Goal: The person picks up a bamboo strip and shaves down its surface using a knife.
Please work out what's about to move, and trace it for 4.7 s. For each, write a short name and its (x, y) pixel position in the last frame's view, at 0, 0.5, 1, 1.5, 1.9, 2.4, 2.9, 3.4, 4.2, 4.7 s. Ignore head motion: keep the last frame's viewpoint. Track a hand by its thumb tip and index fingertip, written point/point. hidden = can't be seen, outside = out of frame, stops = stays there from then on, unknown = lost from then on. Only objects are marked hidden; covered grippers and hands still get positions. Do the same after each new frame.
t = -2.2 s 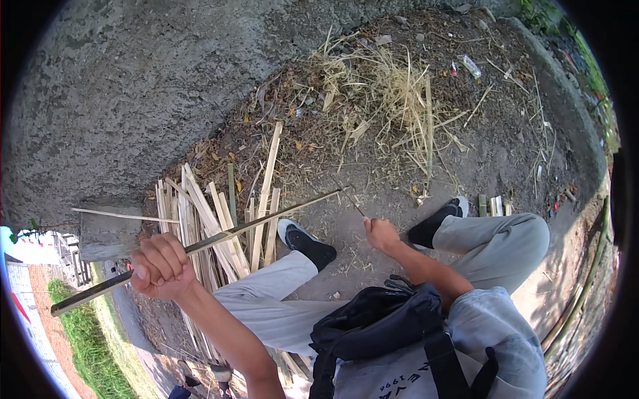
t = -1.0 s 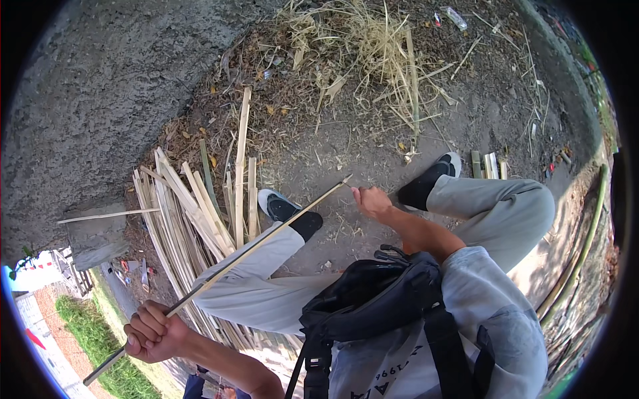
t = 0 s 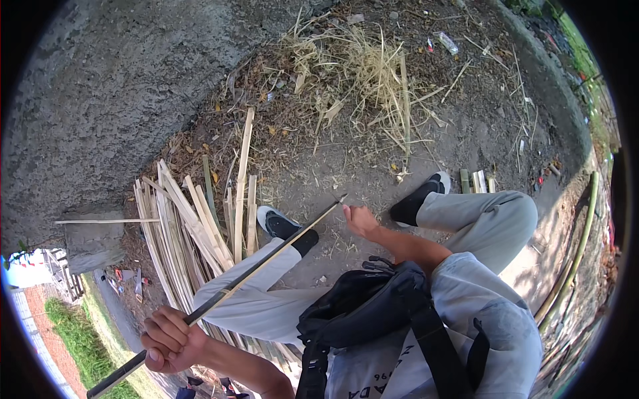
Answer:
long split bamboo strip: (228, 290) (198, 261) (198, 202) (224, 219) (202, 214) (200, 225) (200, 212) (211, 207) (205, 227) (186, 230)
knife with wooden handle: (340, 203) (274, 204) (248, 195) (270, 191) (280, 190) (250, 183) (230, 173) (275, 178) (275, 176) (256, 180)
left hand: (150, 346)/(168, 352) (104, 252)/(138, 282) (105, 153)/(127, 184) (99, 196)/(121, 217) (106, 182)/(131, 221) (110, 179)/(140, 227) (115, 141)/(143, 197) (123, 132)/(146, 186) (118, 151)/(141, 183) (99, 174)/(125, 220)
right hand: (343, 204)/(349, 213) (304, 205)/(319, 217) (280, 207)/(294, 214) (293, 207)/(304, 217) (304, 205)/(317, 216) (297, 206)/(317, 222) (285, 212)/(309, 226) (304, 203)/(323, 217) (308, 206)/(324, 217) (297, 203)/(315, 211)

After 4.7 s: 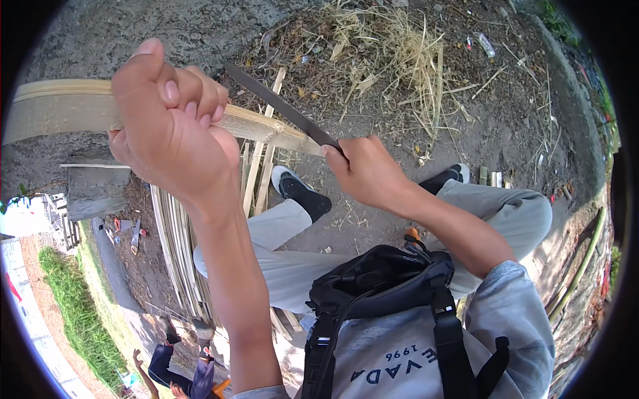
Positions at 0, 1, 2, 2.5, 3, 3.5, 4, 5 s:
long split bamboo strip: (238, 121) (245, 121) (257, 173) (249, 194) (254, 203) (243, 207) stops
knife with wooden handle: (298, 120) (323, 135) (343, 160) (326, 162) (340, 162) (352, 166) (336, 168) (368, 173)
left hand: (156, 34)/(165, 95) (125, 59)/(142, 120) (103, 178)/(141, 228) (103, 227)/(142, 264) (111, 253)/(148, 278) (114, 241)/(145, 270) (103, 240)/(135, 269) (111, 238)/(140, 267)
right hand: (336, 151)/(351, 165) (344, 160)/(357, 174) (353, 180)/(361, 186) (347, 184)/(355, 191) (356, 184)/(362, 189) (368, 187)/(373, 190) (357, 192)/(359, 195) (380, 190)/(383, 191)

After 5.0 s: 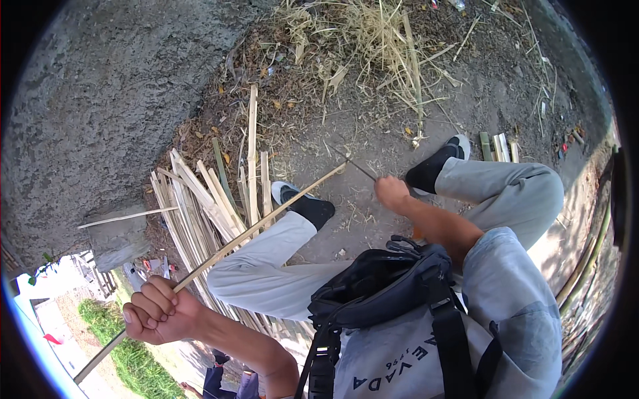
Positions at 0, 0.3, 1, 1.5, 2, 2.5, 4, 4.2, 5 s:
long split bamboo strip: (220, 254) (216, 252) (221, 251) (215, 246) (212, 250) (191, 246) (174, 184) (183, 175) (196, 173)
knife with wooden handle: (360, 169) (352, 169) (355, 160) (351, 174) (350, 162) (318, 143) (364, 136) (368, 135) (318, 113)
left hand: (123, 309)/(152, 323) (123, 301)/(148, 315) (141, 311)/(137, 307) (137, 296)/(136, 296) (129, 299)/(130, 294) (92, 302)/(98, 271) (72, 232)/(71, 175) (78, 213)/(80, 156) (87, 213)/(89, 156)
right hand: (377, 183)/(381, 183) (369, 185)/(376, 187) (366, 176)/(376, 181) (362, 189)/(372, 192) (365, 174)/(374, 179) (345, 153)/(355, 164) (385, 153)/(392, 156) (388, 154)/(394, 158) (340, 159)/(356, 150)

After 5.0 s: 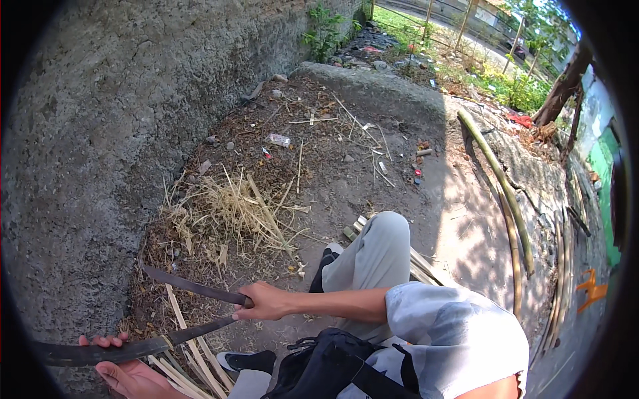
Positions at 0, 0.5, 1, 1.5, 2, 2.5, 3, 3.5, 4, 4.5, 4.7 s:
long split bamboo strip: (155, 345) (130, 327) (159, 254) (244, 226) (262, 236) (262, 263) (263, 272) (248, 284) (237, 293) (225, 318) (217, 328)
knife with wooden handle: (210, 292) (133, 291) (156, 224) (309, 112) (343, 154) (344, 185) (344, 198) (318, 229) (265, 227) (262, 237) (254, 252)
left hand: (96, 365)/(84, 334) (103, 344)/(94, 305) (168, 349)/(155, 331) (231, 337)/(205, 330) (197, 345)/(198, 335) (186, 354)/(190, 349) (192, 354)/(192, 351) (171, 383)/(174, 370) (193, 368)/(181, 356) (164, 385)/(167, 373) outside/(159, 393)
right hand: (237, 315)/(245, 304) (186, 344)/(186, 318) (174, 288)/(184, 277) (287, 121)/(265, 120) (352, 118)/(331, 115) (342, 155)/(330, 152) (342, 168)/(331, 165) (311, 200)/(308, 197) (269, 233)/(262, 238) (259, 259)/(261, 264) (253, 274)/(256, 278)

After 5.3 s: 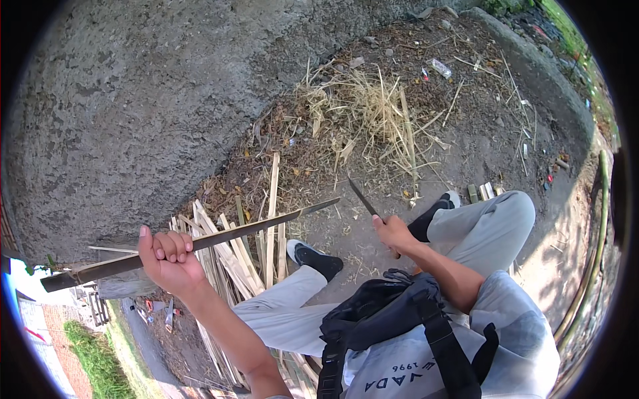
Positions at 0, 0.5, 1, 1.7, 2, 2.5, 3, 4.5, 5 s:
long split bamboo strip: (215, 238) (240, 218) (233, 234) (234, 256) (232, 261) (235, 267) (234, 270) (183, 240) (183, 248)
knife with wooden handle: (367, 204) (294, 215) (311, 226) (302, 241) (308, 244) (308, 245) (316, 249) (355, 224) (358, 227)
left hand: (138, 228)/(156, 256) (186, 187)/(196, 217) (171, 217)/(187, 245) (162, 256)/(180, 279) (159, 263)/(179, 284) (162, 274)/(181, 294) (163, 275)/(182, 295) (188, 211)/(199, 238) (185, 221)/(197, 246)
right hand: (375, 217)/(381, 234) (318, 225)/(325, 235) (328, 235)/(340, 245) (318, 249)/(330, 257) (321, 247)/(334, 255) (323, 251)/(335, 257) (335, 243)/(344, 251) (367, 234)/(377, 243) (367, 237)/(379, 245)

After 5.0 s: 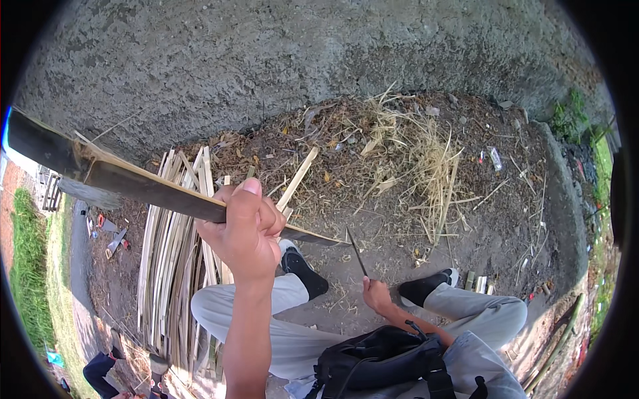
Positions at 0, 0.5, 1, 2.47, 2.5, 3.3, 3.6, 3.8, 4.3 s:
long split bamboo strip: (220, 211) (226, 202) (285, 223) (350, 209) (345, 209) (332, 229) (324, 229) (328, 232) (329, 232)
knife with wooden handle: (359, 259) (355, 254) (360, 260) (351, 221) (350, 222) (345, 229) (344, 238) (354, 242) (355, 241)
left hand: (245, 176)/(240, 217) (262, 167)/(251, 213) (237, 160)/(232, 206) (306, 137)/(301, 190) (299, 138)/(296, 191) (274, 181)/(271, 232) (265, 181)/(264, 232) (272, 186)/(268, 234) unknown
right hand: (365, 274)/(369, 286) (363, 272)/(365, 285) (366, 273)/(369, 285) (366, 249)/(362, 265) (364, 249)/(361, 266) (358, 256)/(357, 272) (357, 256)/(355, 271) (362, 257)/(360, 271) (363, 257)/(361, 273)

